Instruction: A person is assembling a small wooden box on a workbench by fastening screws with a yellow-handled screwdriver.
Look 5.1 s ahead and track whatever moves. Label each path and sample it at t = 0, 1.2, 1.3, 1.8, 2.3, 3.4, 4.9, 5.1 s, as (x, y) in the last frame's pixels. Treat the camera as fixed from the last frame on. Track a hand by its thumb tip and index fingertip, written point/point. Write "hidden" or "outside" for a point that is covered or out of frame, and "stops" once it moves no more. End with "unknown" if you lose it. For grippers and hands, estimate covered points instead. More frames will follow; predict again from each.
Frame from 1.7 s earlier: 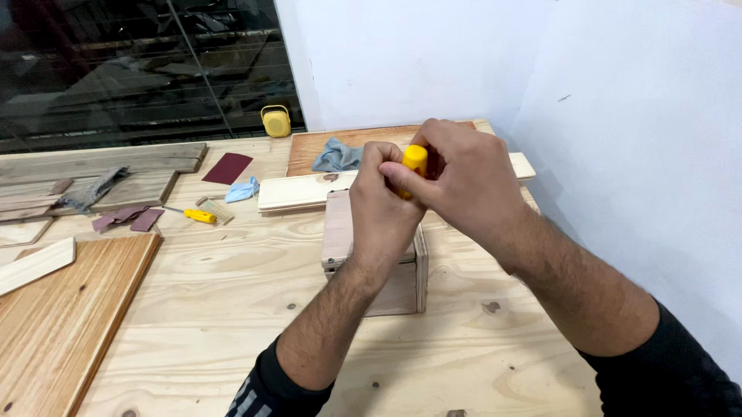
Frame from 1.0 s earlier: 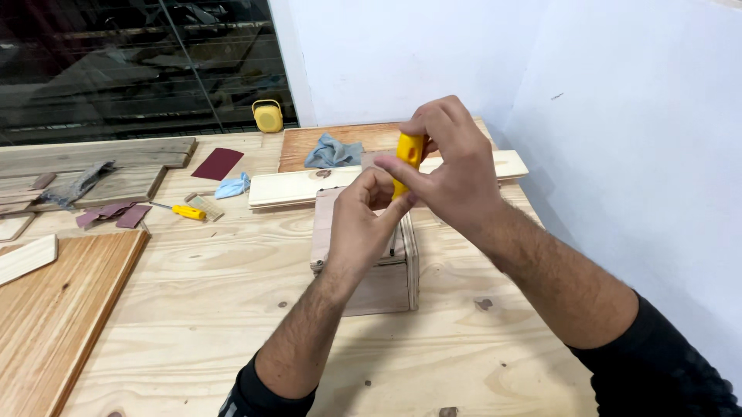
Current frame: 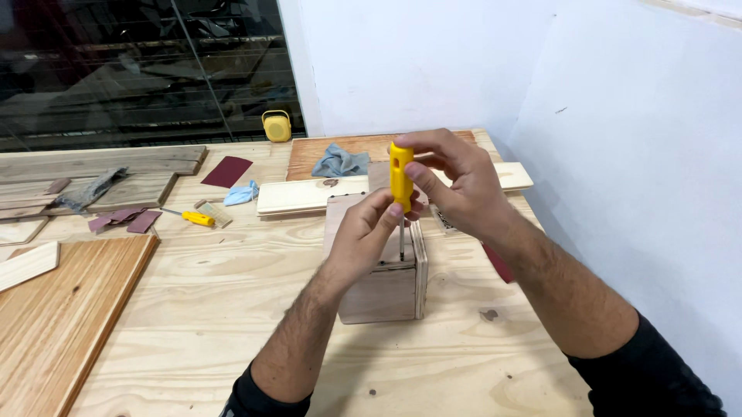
yellow-handled screwdriver: (401, 190) (401, 187) (397, 193) (396, 193) (413, 195) (470, 181) (435, 208) (418, 214)
left hand: (403, 203)/(420, 194) (419, 204)/(401, 193) (396, 198)/(409, 186) (396, 198)/(418, 184) (372, 225)/(362, 213) (346, 269)/(349, 261) (366, 281)/(366, 266) (366, 280)/(365, 266)
right hand: (406, 166)/(400, 139) (381, 182)/(390, 142) (386, 178)/(383, 140) (391, 172)/(388, 140) (409, 176)/(396, 153) (454, 188)/(457, 186) (444, 171)/(443, 163) (415, 186)/(417, 174)

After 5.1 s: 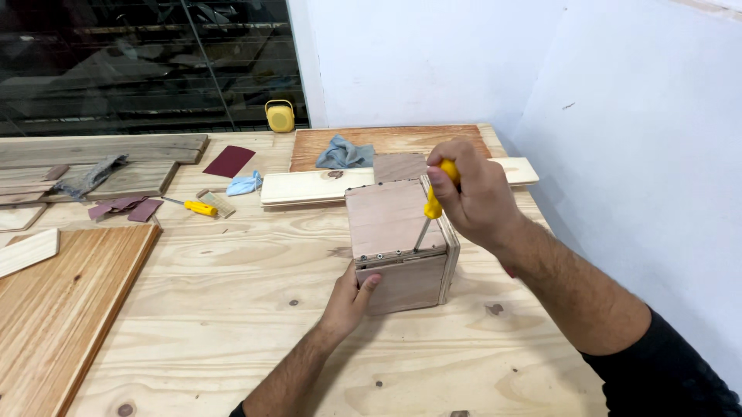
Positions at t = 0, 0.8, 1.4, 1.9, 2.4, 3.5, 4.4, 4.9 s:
yellow-handled screwdriver: (435, 203) (421, 196) (420, 190) (421, 204) (419, 194) (424, 190) (420, 189) (433, 192)
left hand: (376, 270)/(374, 256) (375, 272)/(374, 265) (374, 271)/(371, 253) (375, 273)/(374, 255) (375, 272)/(371, 271) stops
right hand: (434, 174)/(435, 162) (412, 141)/(413, 181) (440, 119)/(416, 156) (406, 131)/(424, 178) (430, 110)/(408, 165) (442, 106)/(413, 163) (402, 132)/(434, 145) (410, 164)/(452, 156)

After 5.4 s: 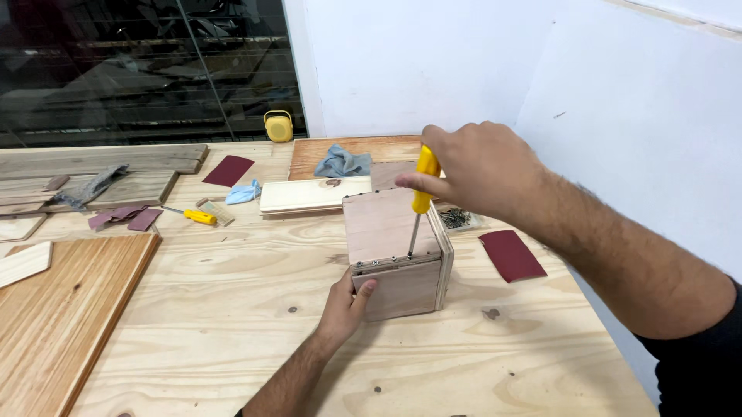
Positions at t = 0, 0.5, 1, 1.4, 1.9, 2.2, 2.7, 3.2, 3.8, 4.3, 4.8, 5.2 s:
yellow-handled screwdriver: (422, 198) (425, 200) (425, 200) (426, 202) (418, 203) (422, 203) (421, 203) (442, 200) (423, 204) (422, 207) (420, 198) (464, 172)
right hand: (403, 179)/(434, 160) (412, 197)/(432, 169) (407, 194)/(429, 162) (421, 197)/(422, 175) (426, 187)/(411, 172) (414, 183)/(421, 178) (414, 182)/(419, 176) (433, 161)/(445, 171) (415, 197)/(421, 182) (418, 192)/(419, 186) (406, 186)/(411, 150) (462, 179)/(435, 168)

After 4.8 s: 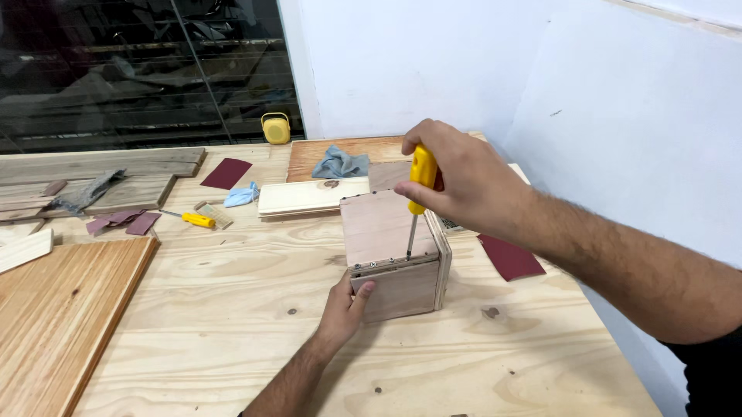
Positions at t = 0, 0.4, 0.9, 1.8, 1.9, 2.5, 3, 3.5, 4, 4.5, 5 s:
yellow-handled screwdriver: (417, 199) (461, 173) (498, 250) (437, 196) (441, 190) (474, 139) (406, 209) (403, 205) (398, 206) (387, 200) (394, 205)
left hand: (370, 283)/(368, 279) (369, 282)/(369, 277) (370, 282)/(369, 278) (369, 282)/(368, 274) (369, 282)/(368, 276) (371, 282)/(373, 263) (373, 276)/(373, 262) (370, 280)/(371, 268) (371, 277)/(372, 265) (371, 279)/(372, 267) (371, 274)/(360, 261)
right hand: (403, 187)/(408, 152) (459, 180)/(432, 169) (410, 253)/(412, 255) (428, 205)/(435, 203) (447, 193)/(455, 195) (462, 116)/(463, 86) (401, 177)/(399, 171) (392, 169)/(396, 162) (381, 167)/(391, 160) (380, 182)/(366, 138) (383, 187)/(378, 161)

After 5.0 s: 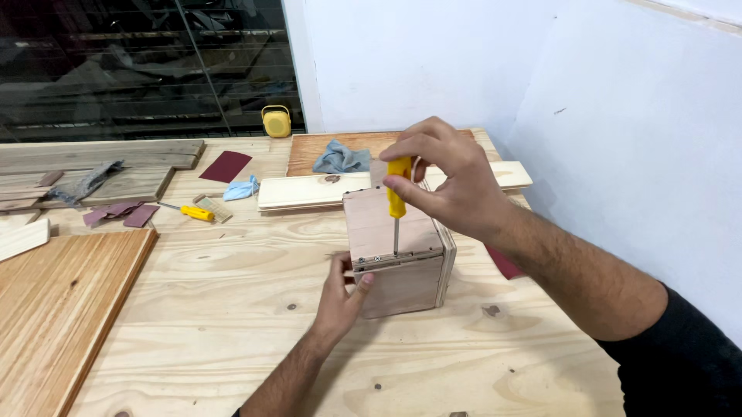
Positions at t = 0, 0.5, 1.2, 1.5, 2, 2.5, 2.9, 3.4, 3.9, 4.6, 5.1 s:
yellow-handled screwdriver: (397, 199) (395, 202) (443, 207) (455, 209) (438, 240) (446, 240) (476, 193) (468, 141) (391, 213) (387, 205) (369, 215)
left hand: (371, 268)/(360, 255) (396, 261)/(395, 248) (396, 253)/(391, 255) (397, 248)/(387, 250) (396, 228)/(382, 238) (422, 235)/(412, 242) (341, 250)/(336, 255) (371, 278)/(345, 238) stops
right hand: (385, 180)/(381, 154) (385, 187)/(374, 156) (444, 165)/(441, 116) (463, 163)/(447, 134) (419, 247)/(413, 238) (423, 245)/(423, 243) (464, 200)/(470, 199) (444, 148)/(464, 78) (381, 185)/(385, 172) (372, 172)/(381, 161) (347, 197)/(354, 191)

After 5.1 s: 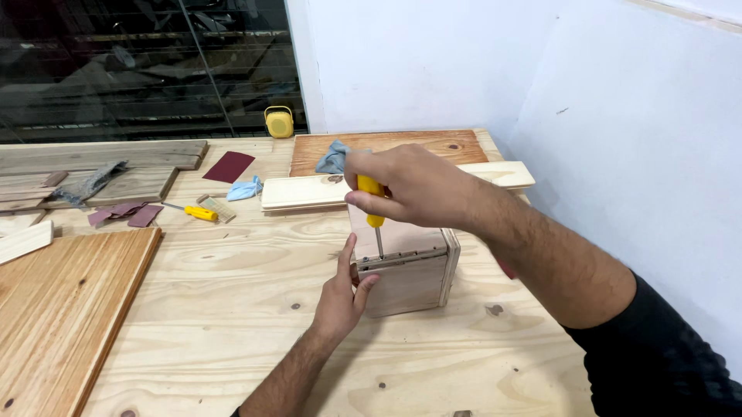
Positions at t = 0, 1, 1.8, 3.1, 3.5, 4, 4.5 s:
yellow-handled screwdriver: (374, 213) (389, 203) (388, 209) (387, 204) (396, 206) (386, 216) (388, 211)
right hand: (354, 195)/(360, 189) (373, 176)/(398, 170) (383, 196)/(383, 195) (374, 198)/(388, 168) (398, 200)/(391, 185) (387, 214)/(379, 199) (371, 201)/(378, 188)

